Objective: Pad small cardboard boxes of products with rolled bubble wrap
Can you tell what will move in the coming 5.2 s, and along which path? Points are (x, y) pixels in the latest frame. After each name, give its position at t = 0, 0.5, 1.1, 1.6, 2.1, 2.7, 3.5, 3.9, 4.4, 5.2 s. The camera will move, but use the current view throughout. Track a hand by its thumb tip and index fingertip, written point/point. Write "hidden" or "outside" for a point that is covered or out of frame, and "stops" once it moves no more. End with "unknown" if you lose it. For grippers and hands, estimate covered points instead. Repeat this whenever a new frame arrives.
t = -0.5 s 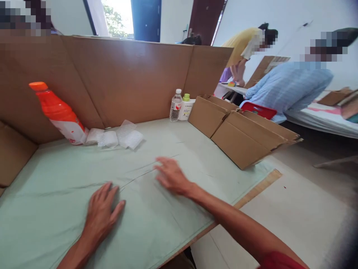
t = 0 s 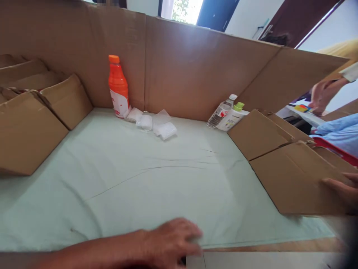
open cardboard box with white product: (249, 174) (218, 180) (135, 162) (131, 144) (130, 136) (131, 136) (165, 130) stops
bubble wrap strip: (166, 130) (166, 130) (166, 130) (168, 127) (170, 125) (188, 176) (188, 176) (177, 180) (146, 189) (149, 197)
left hand: (189, 260)/(196, 245) (158, 252)/(168, 231) (106, 193)/(105, 175) (116, 171)/(109, 162) (119, 161)/(112, 154) (116, 159)/(110, 150) (144, 148)/(140, 132) (136, 182)/(137, 165) (124, 214)/(128, 188) (128, 249)/(142, 245)

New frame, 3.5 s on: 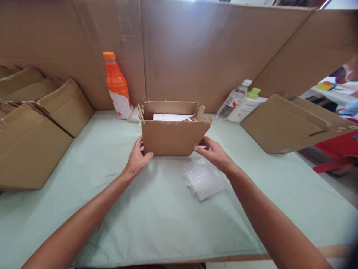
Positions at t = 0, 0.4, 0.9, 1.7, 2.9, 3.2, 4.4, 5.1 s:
bubble wrap strip: (203, 179) (192, 187) (158, 199) (163, 208) (159, 227) (160, 224) (157, 200) (155, 206)
left hand: (152, 153)/(146, 136) (147, 192)/(145, 172) (137, 230)/(139, 198) outside/(160, 268) (138, 268)/(152, 266) outside/(147, 262) (145, 232)/(150, 214) (143, 222)/(150, 204)
right hand: (195, 147)/(194, 139) (202, 174)/(199, 169) (187, 228)/(180, 224) (173, 196)/(165, 190) outside outside (168, 235)/(161, 227) (169, 220)/(163, 211)

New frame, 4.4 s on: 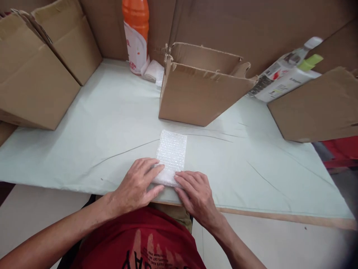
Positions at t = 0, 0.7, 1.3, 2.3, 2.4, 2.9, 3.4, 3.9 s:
open cardboard box with white product: (200, 87) (200, 87) (200, 87) (203, 96) (202, 95) (203, 95) (200, 98) (200, 93)
bubble wrap strip: (171, 158) (169, 162) (165, 175) (214, 32) (196, 43) (185, 54) (175, 62) (174, 58)
left hand: (159, 181)/(165, 168) (158, 173)/(166, 160) (150, 181)/(156, 153) (171, 116)/(165, 95) (170, 116)/(165, 95) stops
right hand: (178, 186)/(173, 179) (181, 175)/(177, 168) (174, 184)/(175, 175) (230, 20)/(232, 20) (208, 33)/(209, 36) (191, 46)/(188, 47) (175, 65)/(173, 69) (230, 39)/(222, 43)

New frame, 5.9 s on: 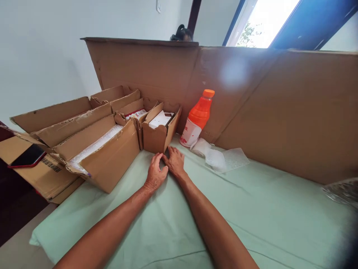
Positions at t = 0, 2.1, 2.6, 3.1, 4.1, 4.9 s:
open cardboard box with white product: outside outside outside outside (233, 236) (217, 220)
bubble wrap strip: (216, 159) (216, 159) (216, 159) (216, 159) (216, 159) (225, 160)
right hand: (163, 153)/(167, 146) outside unknown

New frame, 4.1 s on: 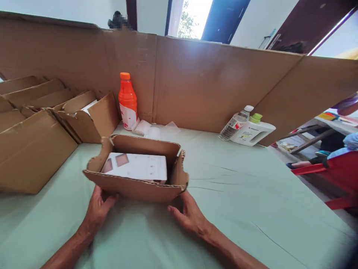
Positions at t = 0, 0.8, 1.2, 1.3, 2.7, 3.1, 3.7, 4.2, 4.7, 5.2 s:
open cardboard box with white product: (140, 172) (131, 167) (126, 166) (127, 164) (147, 145) stops
bubble wrap strip: (153, 133) (159, 130) (192, 163) (194, 173) (195, 187) (193, 191) (189, 201) (193, 204) (187, 211) (183, 218)
left hand: (118, 191)/(112, 178) (116, 186)/(104, 175) (113, 187)/(106, 176) (113, 186)/(105, 174) (123, 195)/(113, 174) (148, 227)/(158, 206) (173, 218)/(175, 194) (178, 224)/(183, 201) (174, 227)/(180, 206) (171, 240)/(182, 219)
right hand: (169, 207)/(168, 182) (161, 129)/(159, 129) (205, 152)/(197, 151) (211, 151)/(202, 150) (202, 230)/(198, 199) (201, 227)/(195, 220) (192, 256)/(189, 239) (191, 241)/(188, 240) (205, 254)/(203, 242) (195, 249)/(187, 234)

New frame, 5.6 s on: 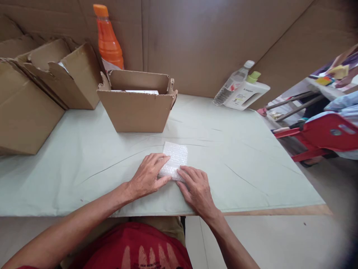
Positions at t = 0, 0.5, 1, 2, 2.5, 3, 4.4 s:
open cardboard box with white product: (139, 102) (139, 102) (139, 102) (143, 107) (129, 137) (126, 140) (133, 135)
bubble wrap strip: (174, 161) (172, 170) (167, 176) (175, 173) (212, 146) hidden (161, 121)
left hand: (168, 174)/(172, 159) (163, 167)/(166, 157) (163, 180)/(157, 156) (123, 109)/(132, 89) (91, 153)/(97, 131) (91, 153)/(101, 137) (99, 154)/(95, 139)
right hand: (180, 180)/(176, 172) (178, 184)/(177, 173) (175, 185)/(172, 175) (179, 178)/(174, 174) (214, 151)/(203, 142) unknown

